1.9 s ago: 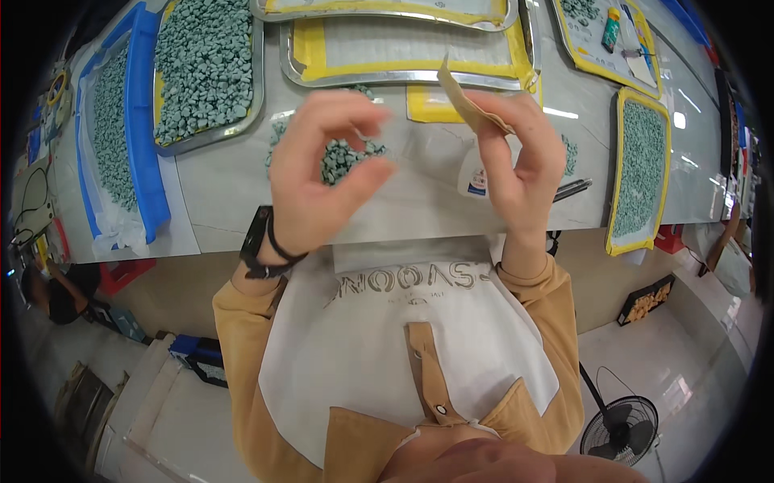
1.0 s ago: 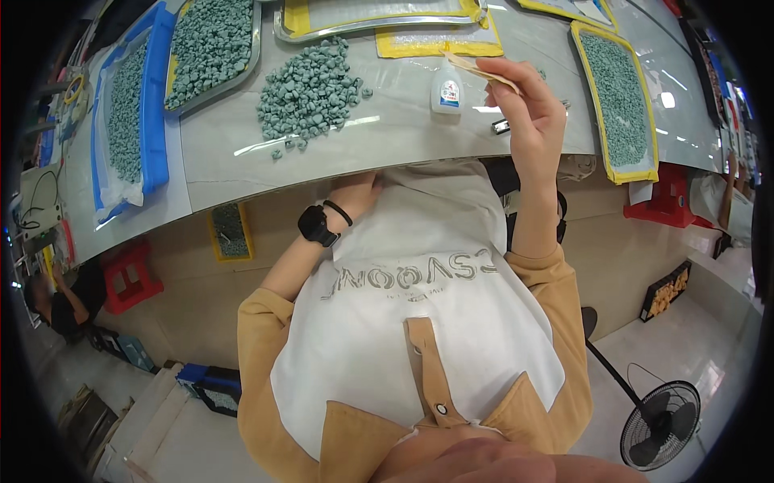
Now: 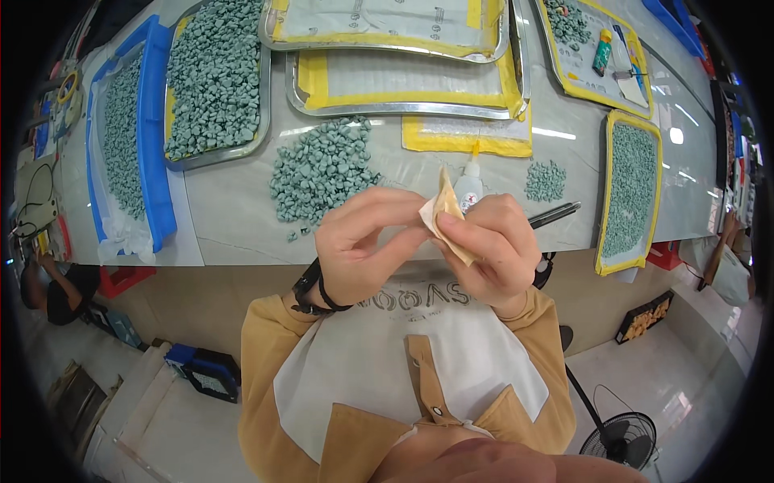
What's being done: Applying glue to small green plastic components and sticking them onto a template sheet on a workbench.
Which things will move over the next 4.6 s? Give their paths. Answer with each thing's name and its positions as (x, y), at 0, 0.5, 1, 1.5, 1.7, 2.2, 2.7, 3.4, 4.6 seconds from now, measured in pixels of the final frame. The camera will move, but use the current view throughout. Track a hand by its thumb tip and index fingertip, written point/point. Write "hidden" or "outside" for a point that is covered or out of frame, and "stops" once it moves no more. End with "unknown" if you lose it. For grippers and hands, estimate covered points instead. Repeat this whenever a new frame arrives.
beige cloth scrap: (445, 217) (448, 205) (486, 227) (467, 203) (485, 181) (483, 178) (435, 178) (480, 188) (592, 115)
small green plastic component: (426, 267) (431, 221) (418, 220) (425, 207) (368, 91) (364, 77) stops
left hand: (421, 242)/(429, 216) (414, 226)/(432, 199) (402, 225)/(417, 202) (402, 212)/(422, 185) (362, 112)/(376, 87) (352, 92)/(366, 60) (330, 175)/(413, 144) (324, 204)/(421, 144) (293, 251)/(285, 234)
right hand: (439, 238)/(442, 217) (437, 221)/(444, 200) (465, 250)/(484, 233) (474, 219)/(480, 197) (483, 204)/(493, 184) (492, 194)/(498, 178) (449, 212)/(441, 176) (474, 221)/(483, 182) (555, 190)/(568, 159)

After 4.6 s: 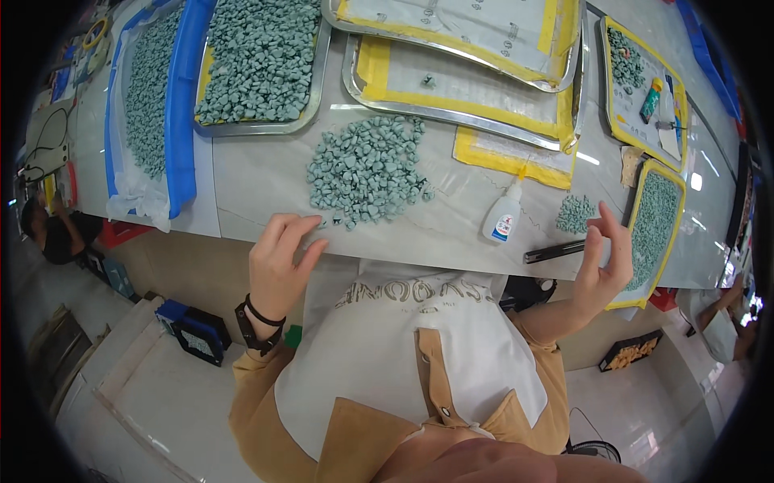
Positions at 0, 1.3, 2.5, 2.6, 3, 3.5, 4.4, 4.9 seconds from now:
white glue bottle with yellow nozzle: (503, 215) (552, 253) (551, 254) (561, 262) (517, 187) stops
small green plastic component: (322, 225) (456, 196) (452, 200) (446, 199) (447, 200) (450, 202) (457, 211) (457, 206)
left hand: (320, 240)/(315, 222) (446, 214)/(464, 183) (442, 212)/(455, 185) (437, 212)/(450, 184) (439, 215)/(452, 184) (442, 220)/(456, 190) (442, 228)/(462, 197) (448, 224)/(463, 194)
right hand: (585, 226)/(603, 200) (549, 284)/(498, 221) (525, 259)/(494, 224) (523, 266)/(504, 226) (541, 209)/(540, 187) (569, 195)/(574, 195) (469, 222)/(473, 205) (471, 224)/(472, 201)

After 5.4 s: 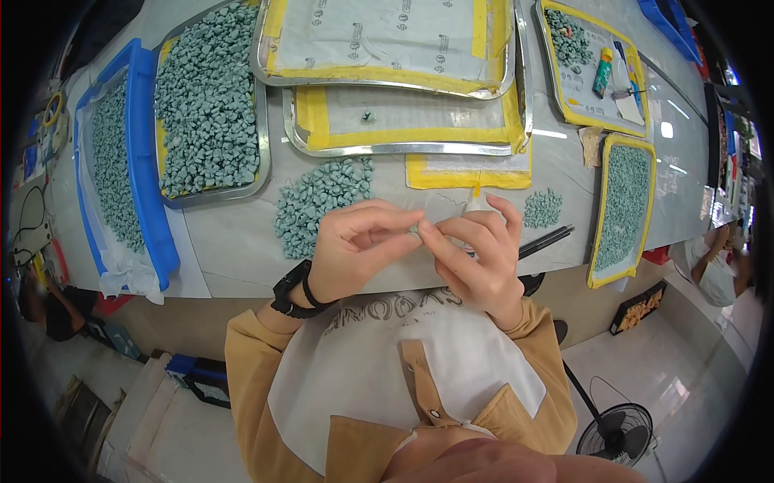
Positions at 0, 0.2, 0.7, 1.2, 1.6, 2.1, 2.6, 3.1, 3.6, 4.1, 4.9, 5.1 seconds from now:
white glue bottle with yellow nozzle: (476, 206) (476, 206) (476, 206) (476, 206) (468, 236) (512, 285) (499, 279) (496, 275) (491, 266) (480, 237) stops
small green plastic component: (415, 229) (414, 236) (421, 239) (387, 182) hidden hidden hidden hidden hidden hidden hidden hidden
small green plastic component: hidden hidden hidden hidden hidden (414, 229) (417, 222) (414, 222) (407, 220) (417, 237) (424, 245) (412, 241)
metal tray with yellow-taped liner: (408, 109) (408, 109) (408, 109) (408, 109) (408, 109) (408, 109) (408, 109) (408, 109) (408, 109) (407, 106) (392, 104) (393, 108)
metal tray with printed template sheet: (383, 39) (383, 39) (383, 39) (383, 39) (383, 39) (383, 39) (383, 39) (383, 39) (383, 39) (383, 39) (384, 19) (385, 34)
left hand: (408, 245)/(419, 215) (406, 248)/(421, 220) (407, 246)/(420, 233) (400, 215)/(398, 174) (391, 237)/(400, 216) (395, 239)/(408, 223) (406, 237)/(415, 205) (409, 239)/(413, 209) (404, 237)/(407, 207) (408, 247)/(417, 222) (422, 259)/(432, 223) (411, 255)/(421, 223)
right hand: (445, 249)/(421, 225) (441, 248)/(427, 229) (434, 244)/(437, 242) (439, 241)/(446, 215) (460, 256)/(473, 199) (463, 310)/(489, 247) (492, 299)/(449, 245) (481, 287)/(447, 243) (467, 252)/(463, 223) (534, 119)/(549, 89) (501, 88)/(512, 57) (544, 125)/(549, 105)

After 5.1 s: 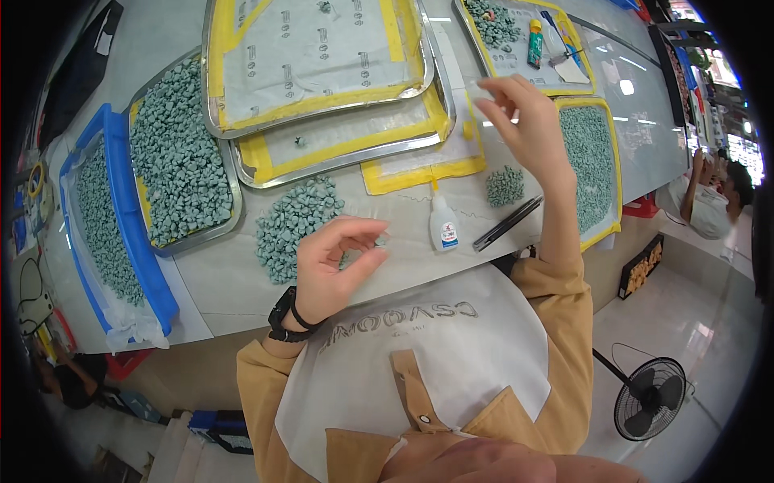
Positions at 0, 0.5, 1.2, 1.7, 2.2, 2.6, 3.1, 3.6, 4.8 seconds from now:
small green plastic component: (380, 242) (374, 234) (384, 233) (387, 234) (395, 243) (387, 231) (391, 236) (385, 232) (394, 247)
left hand: (382, 255)/(384, 223) (369, 246)/(371, 224) (378, 248)/(383, 219) (379, 247)/(383, 220) (389, 257)/(397, 226) (379, 246)/(381, 217) (380, 246)/(384, 230) (378, 245)/(378, 228) (374, 251)/(381, 236)
right hand: (482, 108)/(483, 88) (501, 178)/(502, 173) (495, 175)/(495, 165) (495, 168)/(496, 158) (406, 231)/(404, 222) (404, 240)/(409, 234) (398, 241)/(401, 234) (403, 238)/(399, 229) (409, 243)/(406, 235)

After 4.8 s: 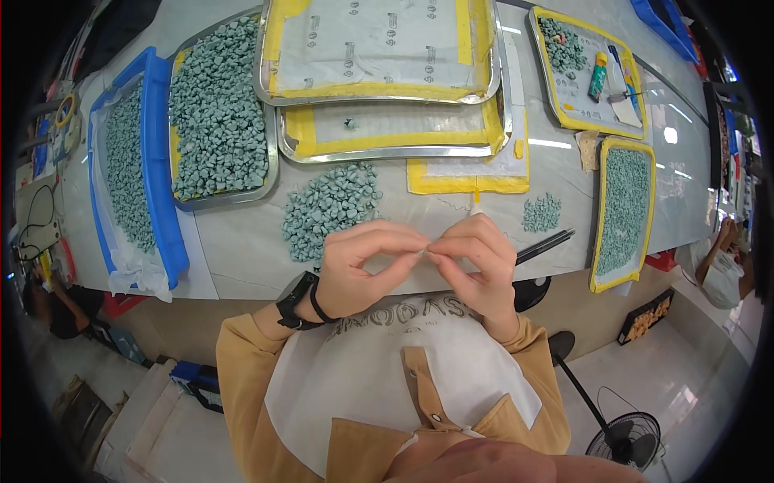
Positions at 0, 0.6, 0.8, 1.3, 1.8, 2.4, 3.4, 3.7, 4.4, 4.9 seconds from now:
white glue bottle with yellow nozzle: (474, 226) (468, 243) (485, 256) (501, 270) (486, 264) (486, 267) (448, 221) stops
small green plastic component: hidden hidden hidden (406, 223) (412, 223) (412, 224) (408, 223) (423, 257) (422, 255) (423, 250)
left hand: (402, 251)/(414, 237) (381, 226)/(394, 215) (390, 235)/(401, 224) (400, 230)/(410, 210) (402, 238)/(410, 207) (403, 239)/(411, 212) (399, 236)/(409, 211) (412, 263)/(430, 231) (412, 267)/(430, 239) (412, 267)/(426, 240)
right hand: (440, 250)/(439, 241) (458, 257)/(457, 212) (448, 267)/(472, 214) (483, 287)/(462, 238) (478, 287)/(446, 238) (471, 277)/(443, 238) (547, 202)/(548, 197) (489, 234)/(496, 226) (441, 252)/(436, 236) (444, 251)/(440, 238)

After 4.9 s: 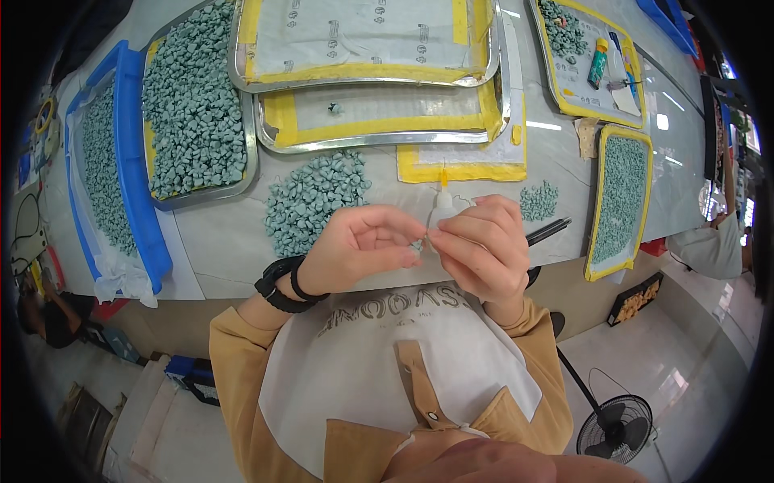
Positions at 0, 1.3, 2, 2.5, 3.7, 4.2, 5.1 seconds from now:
white glue bottle with yellow nozzle: (443, 213) (443, 213) (443, 213) (440, 246) (484, 269) (482, 272) (471, 225)
metal tray with printed template sheet: (365, 36) (365, 36) (365, 36) (365, 36) (365, 36) (365, 36) (360, 20)
left hand: (406, 263)/(421, 234) (398, 243)/(409, 222) (373, 190)/(365, 135) (361, 194)/(371, 180) (392, 225)/(403, 196) (393, 227)/(405, 198) (397, 237)/(407, 208)
right hand: (439, 246)/(437, 234) (437, 240)/(431, 227) (456, 239)/(459, 218) (432, 262)/(431, 221) (473, 290)/(439, 232) (466, 281)/(437, 236) (472, 40)/(461, 14)

